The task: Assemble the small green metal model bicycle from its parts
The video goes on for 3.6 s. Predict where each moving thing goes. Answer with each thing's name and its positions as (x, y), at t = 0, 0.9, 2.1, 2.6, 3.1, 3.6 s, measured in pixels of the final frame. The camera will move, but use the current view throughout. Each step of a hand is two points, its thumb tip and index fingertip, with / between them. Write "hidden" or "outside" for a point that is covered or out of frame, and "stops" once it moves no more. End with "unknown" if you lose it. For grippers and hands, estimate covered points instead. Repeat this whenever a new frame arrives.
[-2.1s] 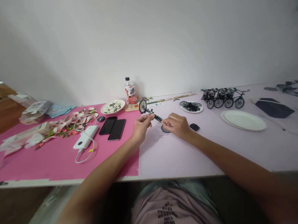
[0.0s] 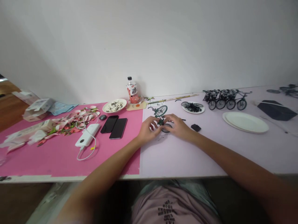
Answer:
green model bicycle frame: (160, 117) (162, 117) (149, 111) stops
small black spoked wheel: (167, 128) (167, 128) (163, 128) (163, 126) (165, 124) (164, 119)
left hand: (162, 127)/(161, 122) (163, 126)/(162, 121) (153, 115)/(150, 113) (151, 112)/(148, 113) (148, 111)/(147, 113) (151, 112)/(147, 114)

